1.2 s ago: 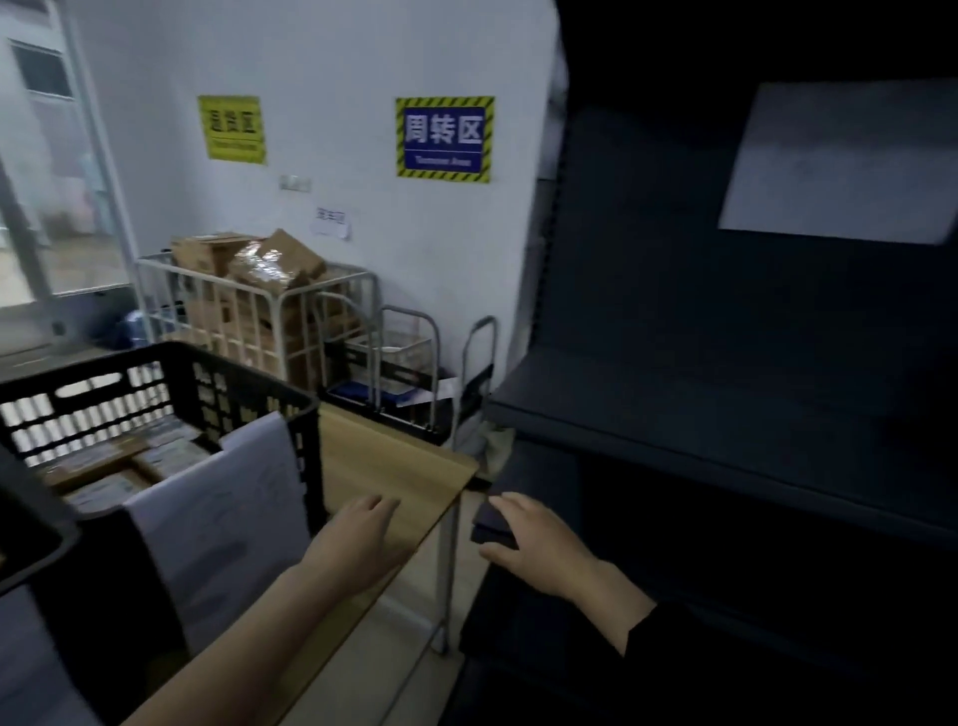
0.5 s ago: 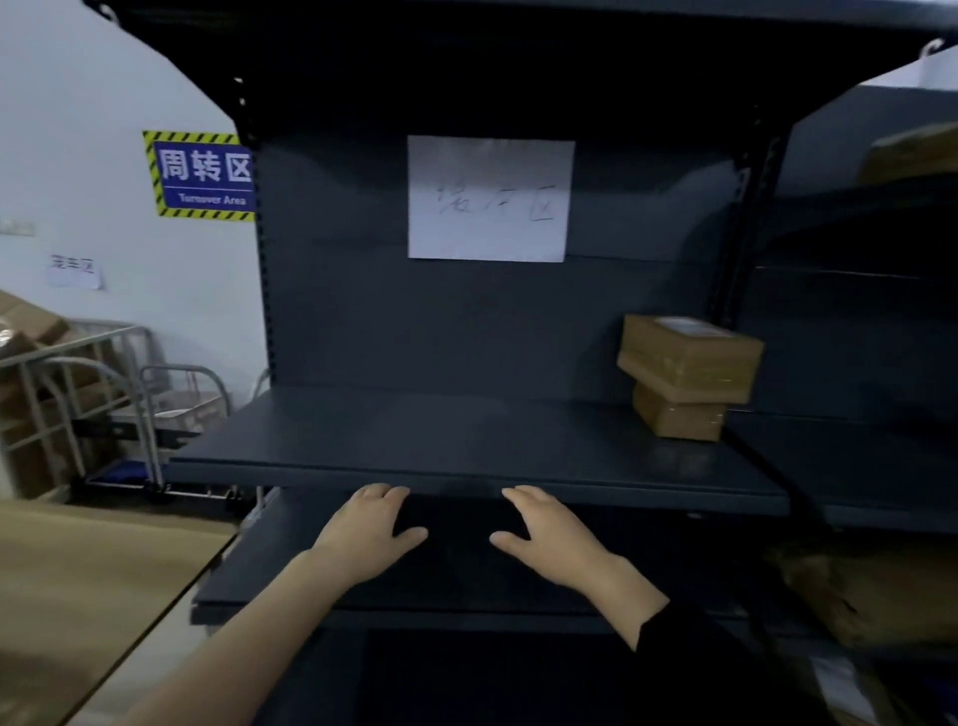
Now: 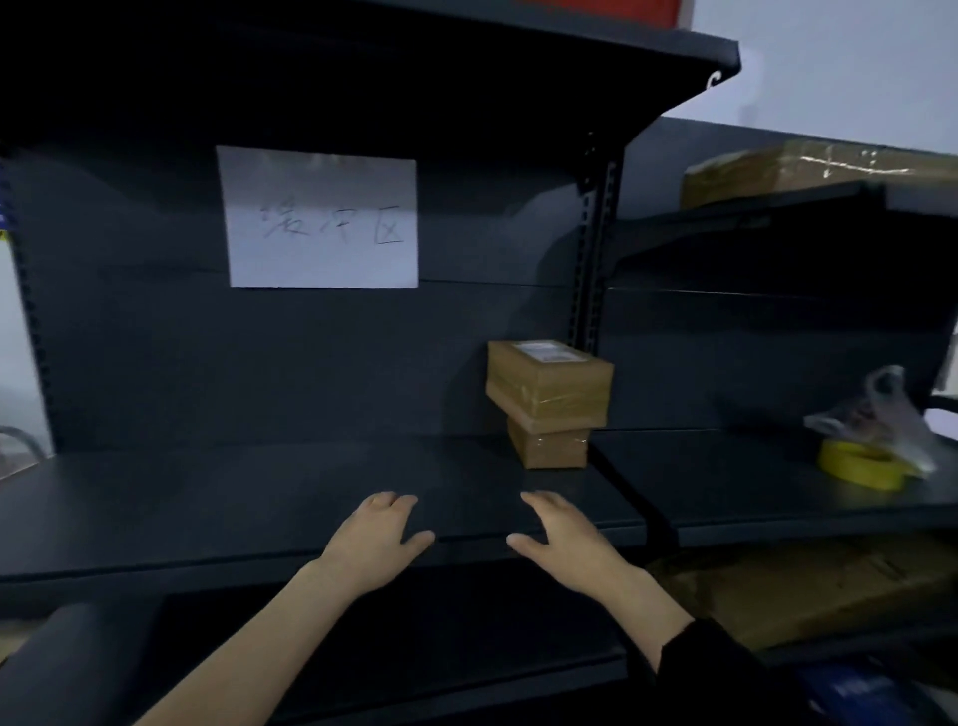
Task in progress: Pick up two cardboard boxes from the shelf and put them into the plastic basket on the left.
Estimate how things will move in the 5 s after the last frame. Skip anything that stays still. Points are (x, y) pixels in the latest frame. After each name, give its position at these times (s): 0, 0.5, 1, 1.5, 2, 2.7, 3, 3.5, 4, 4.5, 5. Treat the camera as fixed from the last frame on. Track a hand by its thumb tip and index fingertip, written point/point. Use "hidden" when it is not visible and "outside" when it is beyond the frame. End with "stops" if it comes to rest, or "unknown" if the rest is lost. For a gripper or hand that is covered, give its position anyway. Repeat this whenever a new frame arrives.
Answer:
large cardboard box: (549, 383) (549, 383) (545, 382) (510, 357) (410, 399) (413, 407) stops
small cardboard box: (548, 445) (548, 445) (548, 445) (548, 445) (548, 445) (548, 445) (543, 428) (519, 416) (486, 430) stops
left hand: (435, 526)/(415, 486) (503, 427)/(488, 406) (520, 348)/(521, 360) (501, 379)/(487, 351) (394, 441)/(383, 401) (426, 423)/(401, 383) (515, 422)/(493, 400) (493, 442)/(493, 446) (432, 466)/(427, 456) (391, 475)/(350, 434) (394, 473)/(370, 426)
right hand: (505, 530)/(518, 483) (584, 449)/(600, 430) (607, 352)/(599, 367) (533, 389)/(539, 367) (433, 449)/(440, 411) (494, 426)/(503, 393) (568, 415)/(576, 408) (535, 446)/(543, 426) (500, 457)/(508, 427) (492, 455)/(501, 426) (498, 464)/(506, 429)

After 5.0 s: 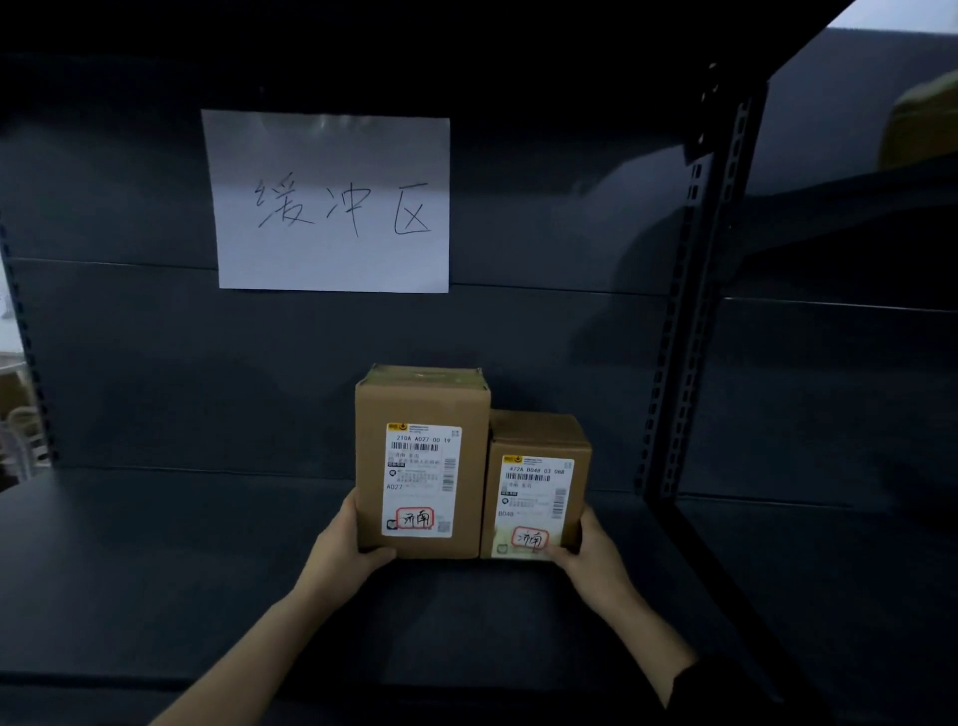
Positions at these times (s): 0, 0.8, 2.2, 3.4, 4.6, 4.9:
large cardboard box: (422, 463) (286, 480) hidden hidden outside outside
small cardboard box: (536, 486) (453, 499) hidden outside outside outside
left hand: (393, 551)/(371, 479) (268, 593)/(208, 498) unknown
right hand: (544, 550)/(559, 494) (468, 548)/(480, 476) outside outside outside outside

